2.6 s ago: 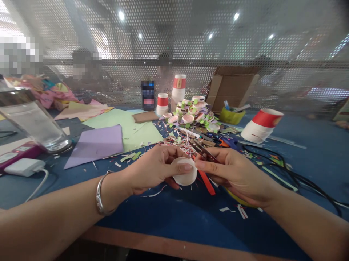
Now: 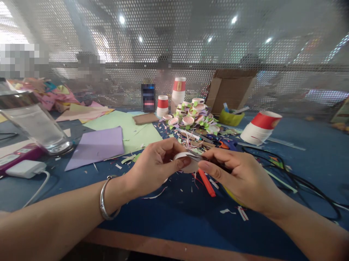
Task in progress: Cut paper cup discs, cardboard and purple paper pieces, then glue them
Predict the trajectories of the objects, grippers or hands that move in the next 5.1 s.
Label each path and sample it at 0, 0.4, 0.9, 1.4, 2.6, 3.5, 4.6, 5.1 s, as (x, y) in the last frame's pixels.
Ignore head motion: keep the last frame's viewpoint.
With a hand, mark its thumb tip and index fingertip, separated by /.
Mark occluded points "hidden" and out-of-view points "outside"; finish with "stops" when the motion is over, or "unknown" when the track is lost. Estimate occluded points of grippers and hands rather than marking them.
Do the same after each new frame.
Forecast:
white paper cup bottom disc: (187, 162) (188, 165) (189, 167) (184, 162) (184, 170) (186, 168) (190, 185) (184, 176)
scissors with red and yellow handles: (212, 162) (213, 163) (214, 164) (213, 161) (212, 165) (210, 163) (211, 166) (219, 154)
left hand: (192, 160)/(184, 160) (194, 162)/(184, 163) (196, 163)/(187, 163) (193, 156)/(186, 159) (194, 159)/(186, 166) (194, 156)/(191, 165) (204, 172)/(193, 175) (194, 161)/(185, 165)
right hand: (199, 162)/(202, 173) (199, 163)/(203, 173) (201, 164)/(208, 176) (203, 156)/(210, 171) (197, 161)/(207, 178) (200, 159)/(215, 178) (197, 171)/(205, 178) (206, 162)/(215, 171)

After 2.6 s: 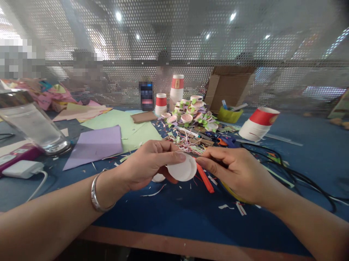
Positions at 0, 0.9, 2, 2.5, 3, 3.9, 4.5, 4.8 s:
white paper cup bottom disc: (183, 167) (184, 165) (188, 182) (182, 173) (181, 169) (190, 169) (179, 147) (179, 147)
scissors with red and yellow handles: (210, 161) (208, 160) (209, 162) (217, 150) (208, 156) (212, 157) (205, 156) (206, 159)
left hand: (192, 156)/(184, 163) (192, 153)/(189, 161) (202, 169)/(191, 172) (192, 158)/(183, 162) (188, 155)/(183, 156) (199, 170)/(191, 162) (188, 162)/(181, 139) (183, 161)/(181, 139)
right hand: (195, 158)/(206, 174) (198, 155)/(214, 174) (195, 167)/(203, 175) (204, 158)/(213, 167) (191, 159)/(194, 164) (193, 160)/(199, 162) (195, 157)/(199, 168) (192, 161)/(203, 174)

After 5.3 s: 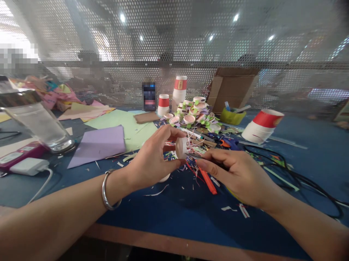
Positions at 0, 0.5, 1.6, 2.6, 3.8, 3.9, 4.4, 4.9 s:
white paper cup bottom disc: (182, 148) (178, 145) (182, 149) (181, 146) (188, 166) (188, 167) (182, 156) (183, 157)
scissors with red and yellow handles: (210, 161) (210, 162) (213, 157) (217, 154) (214, 156) (214, 155) (214, 154) (211, 155)
left hand: (183, 160)/(184, 140) (175, 153)/(184, 138) (176, 160)/(192, 142) (184, 152)/(188, 142) (198, 168)/(198, 168) (198, 169)/(199, 169) (195, 158)/(183, 153) (196, 159)/(179, 155)
right hand: (195, 160)/(209, 177) (196, 160)/(211, 177) (202, 154)/(218, 172) (205, 150)/(214, 167) (197, 163)/(200, 167) (198, 164)/(200, 168) (203, 152)/(202, 162) (199, 156)/(203, 167)

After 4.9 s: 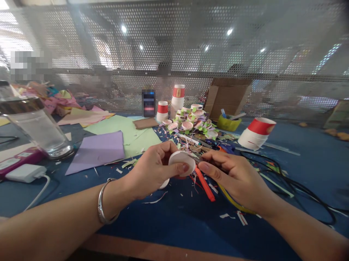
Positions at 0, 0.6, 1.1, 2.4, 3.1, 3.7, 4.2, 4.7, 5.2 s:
white paper cup bottom disc: (182, 164) (182, 163) (181, 164) (185, 171) stops
left hand: (195, 166)/(178, 162) (195, 166)/(176, 162) (193, 167)/(176, 161) (198, 169)/(181, 167) (195, 165)/(179, 162) (193, 165)/(182, 165) (194, 166)/(191, 169) stops

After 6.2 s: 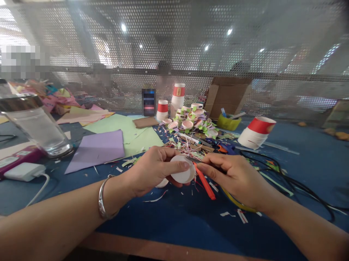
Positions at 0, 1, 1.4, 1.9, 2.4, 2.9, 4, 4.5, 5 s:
white paper cup bottom disc: (182, 170) (180, 167) (181, 171) (183, 180) (184, 187) (187, 183) (175, 172) (184, 169) (185, 176)
scissors with red and yellow handles: (209, 165) (210, 164) (209, 160) (210, 169) (210, 174) (213, 172) (228, 158) (215, 162) (209, 168)
left hand: (197, 164)/(193, 170) (192, 159)/(190, 170) (194, 164)/(191, 174) (198, 179)/(190, 188) (199, 178)/(193, 185) (196, 172)/(199, 182) (191, 164)/(186, 170) (192, 165)/(191, 164) (188, 173)/(192, 171)
right hand: (196, 165)/(208, 180) (197, 163)/(209, 178) (196, 158)/(204, 170) (191, 171)/(194, 175) (192, 177)/(198, 179) (198, 176)/(200, 177) (211, 165)/(217, 171) (198, 162)/(199, 169) (195, 170)/(198, 176)

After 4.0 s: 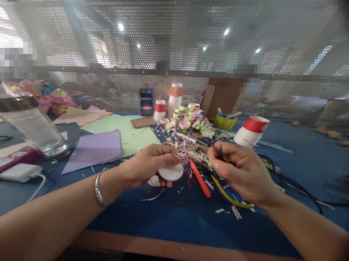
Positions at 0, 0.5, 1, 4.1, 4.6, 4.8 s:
white paper cup bottom disc: (171, 170) (180, 168) (181, 174) (173, 184) stops
scissors with red and yellow handles: (222, 156) (209, 160) (204, 166) (200, 177) stops
left hand: (186, 162)/(182, 169) (187, 164)/(187, 162) (184, 171)/(188, 169) (150, 113)/(148, 110) unknown
right hand: (206, 163)/(211, 169) (193, 161)/(195, 167) (190, 168)/(194, 174) (195, 180)/(193, 175) (197, 181)/(194, 177) (202, 181)/(196, 178)

